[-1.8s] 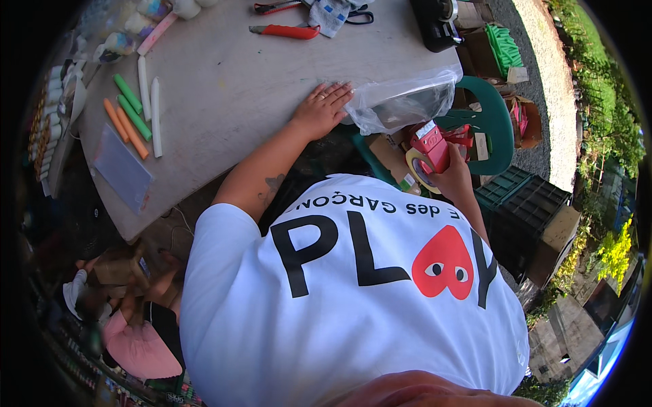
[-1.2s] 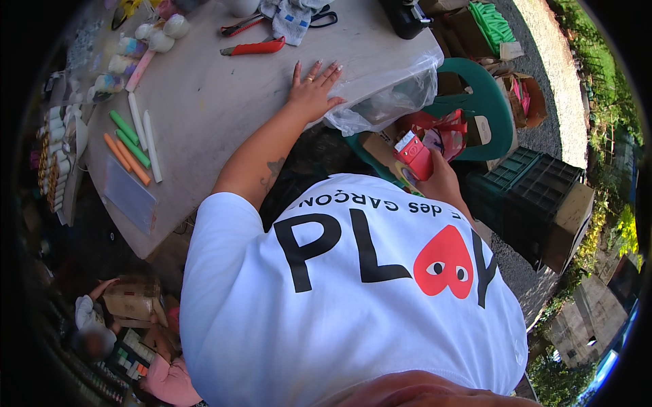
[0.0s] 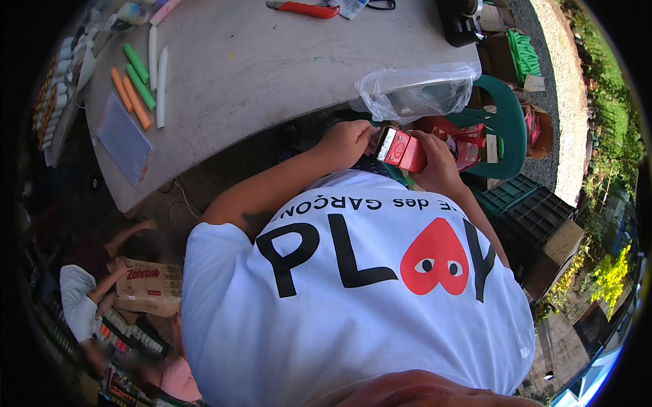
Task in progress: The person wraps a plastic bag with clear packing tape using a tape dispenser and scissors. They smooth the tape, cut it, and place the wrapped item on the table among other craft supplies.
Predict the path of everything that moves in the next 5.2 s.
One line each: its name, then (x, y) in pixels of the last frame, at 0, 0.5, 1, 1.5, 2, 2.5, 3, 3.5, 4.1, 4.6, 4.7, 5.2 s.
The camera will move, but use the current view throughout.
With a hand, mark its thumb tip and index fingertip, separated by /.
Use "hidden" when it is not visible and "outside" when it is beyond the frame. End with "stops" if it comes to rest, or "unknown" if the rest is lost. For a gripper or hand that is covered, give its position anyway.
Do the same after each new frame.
red packing tape dispenser: (402, 151) (449, 117) (442, 81) (440, 84) (442, 85) (441, 86) (440, 87) (440, 86) (440, 87) (441, 86) (442, 87) (457, 92)
left hand: (374, 130)/(371, 142) (306, 103)/(308, 115) (318, 102)/(314, 106) (330, 105)/(314, 109) (327, 101)/(311, 108) (329, 100)/(311, 108) (332, 100)/(311, 108) (315, 108)/(286, 109) (349, 129)/(334, 95) (355, 94)/(337, 59) (357, 93)/(348, 61) (384, 91)/(379, 57)
right hand: (413, 166)/(411, 132) (468, 132)/(457, 101) (470, 86)/(452, 66) (468, 91)/(454, 73) (469, 92)/(456, 75) (469, 93)/(456, 75) (467, 94)/(455, 76) (467, 92)/(455, 75) (468, 93)/(455, 75) (469, 94)/(457, 75) (468, 96)/(457, 76) (484, 100)/(469, 71)

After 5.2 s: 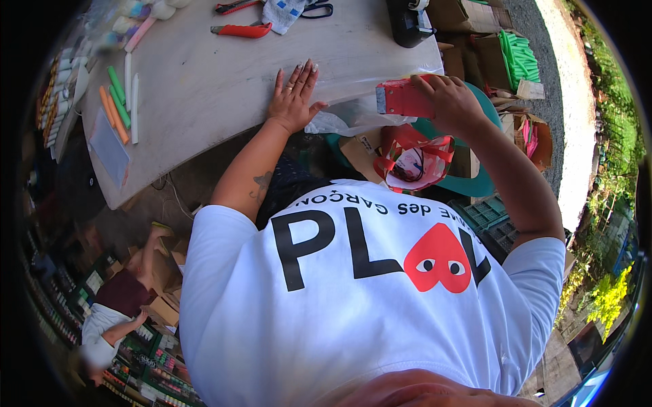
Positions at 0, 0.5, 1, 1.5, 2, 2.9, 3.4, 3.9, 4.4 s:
red packing tape dispenser: (405, 99) (482, 94) (472, 90) (482, 94) (474, 88) (498, 74) (483, 223) (493, 191) (455, 137)
left hand: (325, 103)/(317, 69) (323, 109)/(319, 74) (321, 129)/(333, 98) (300, 113)/(293, 81) (374, 99)/(392, 81) (421, 97)/(431, 86) (426, 86)/(424, 78) (406, 91)/(412, 69) (320, 110)/(322, 83)
right hand: (441, 107)/(419, 74) (499, 103)/(487, 73) (478, 95)/(471, 65) (496, 101)/(486, 70) (477, 95)/(475, 66) (498, 80)/(515, 59) (477, 224)/(503, 224) (484, 197)/(510, 188) (447, 148)/(479, 123)

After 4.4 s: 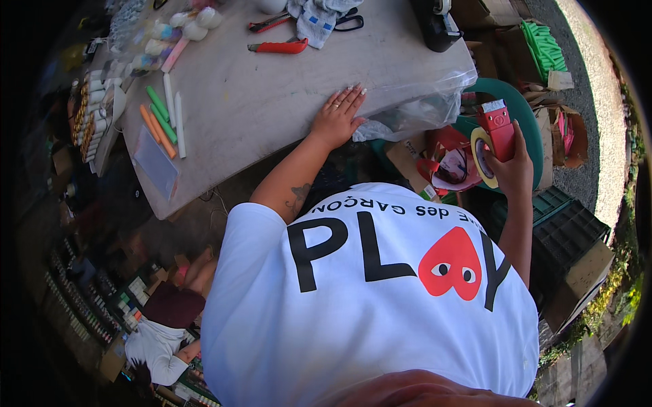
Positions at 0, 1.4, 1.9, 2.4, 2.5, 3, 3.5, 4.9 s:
red packing tape dispenser: (494, 137) (440, 172) (438, 169) (434, 168) (432, 167) (398, 88) (233, 89) (235, 104)
orange-red box cutter: (279, 47) (279, 47) (279, 47) (279, 47) (279, 47) (279, 47) (279, 47) (356, 28)
left hand: (365, 119)/(364, 93) (360, 89)/(360, 84) (364, 109)/(366, 85) (362, 88)/(368, 78) (363, 85)/(367, 78) (343, 101)/(339, 92) (251, 159)/(238, 152) (360, 117)/(359, 92)
right hand: (487, 149)/(515, 122) (435, 192)/(463, 160) (435, 188)/(460, 156) (431, 187)/(455, 152) (430, 187)/(453, 151) (389, 113)/(404, 65) (245, 109)/(225, 100) (334, 22)/(328, 17)

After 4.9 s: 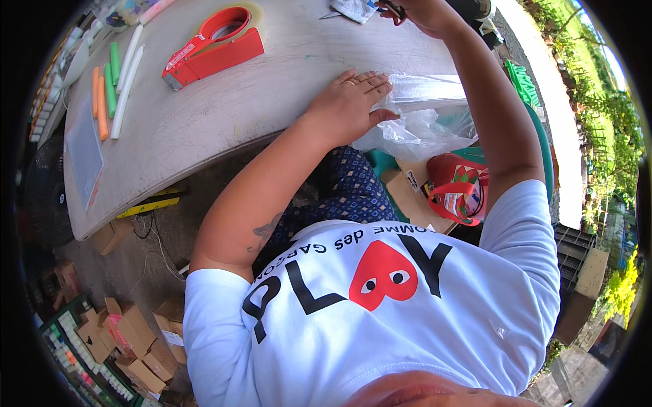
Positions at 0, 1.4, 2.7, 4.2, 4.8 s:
orange-red box cutter: (392, 10) (440, 76) (468, 100) (434, 89) (449, 82)
left hand: (385, 111)/(385, 81) (377, 42)/(378, 38) (387, 67)/(383, 62) stops
right hand: outside (450, 70)/(447, 75) (468, 111)/(467, 91) (452, 102)/(442, 86) (463, 93)/(459, 84)

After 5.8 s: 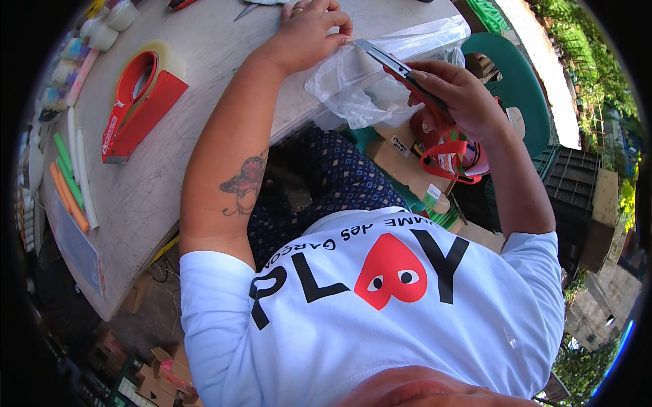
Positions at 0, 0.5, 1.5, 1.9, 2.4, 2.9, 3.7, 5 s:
orange-red box cutter: (404, 74) (419, 57) (404, 25) (420, 24) (427, 16) (454, 63) (423, 122) outside
left hand: (344, 39)/(345, 32) (346, 38)/(344, 32) (348, 39)/(339, 35) (347, 39)/(339, 34) (330, 17)/(320, 12) (355, 62)/(350, 41) (259, 197)/(252, 191) (365, 103)/(354, 51)
right hand: (417, 72)/(403, 70) (430, 82)/(426, 61) (426, 27)/(411, 17) (437, 30)/(425, 19) (452, 32)/(443, 16) (457, 80)/(451, 71) (428, 124)/(411, 137) (378, 59)/(383, 30)

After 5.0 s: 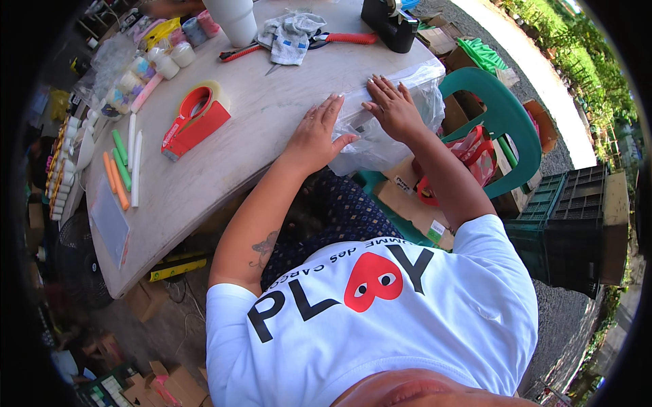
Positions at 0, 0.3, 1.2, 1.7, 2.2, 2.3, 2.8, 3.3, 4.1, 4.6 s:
red packing tape dispenser: (197, 119) (197, 119) (197, 119) (197, 119) (197, 119) (197, 119) (196, 121) (266, 217) (311, 232) (309, 218)
left hand: (352, 138)/(341, 99) (360, 133)/(344, 92) (344, 136)/(342, 116) (338, 134)/(340, 116) (344, 136)/(336, 109) (341, 142)/(332, 115) (216, 223)/(201, 205) (270, 226)/(244, 178) (274, 242)/(287, 221) (268, 213)/(266, 218)
right hand: (368, 106)/(372, 84) (408, 80)/(410, 67) (377, 112)/(374, 91) (346, 109)/(341, 87) (357, 120)/(352, 98) (343, 101)/(344, 90) (210, 129)/(205, 106) (292, 205)/(274, 196) (332, 234)/(318, 206) (344, 214)/(325, 185)

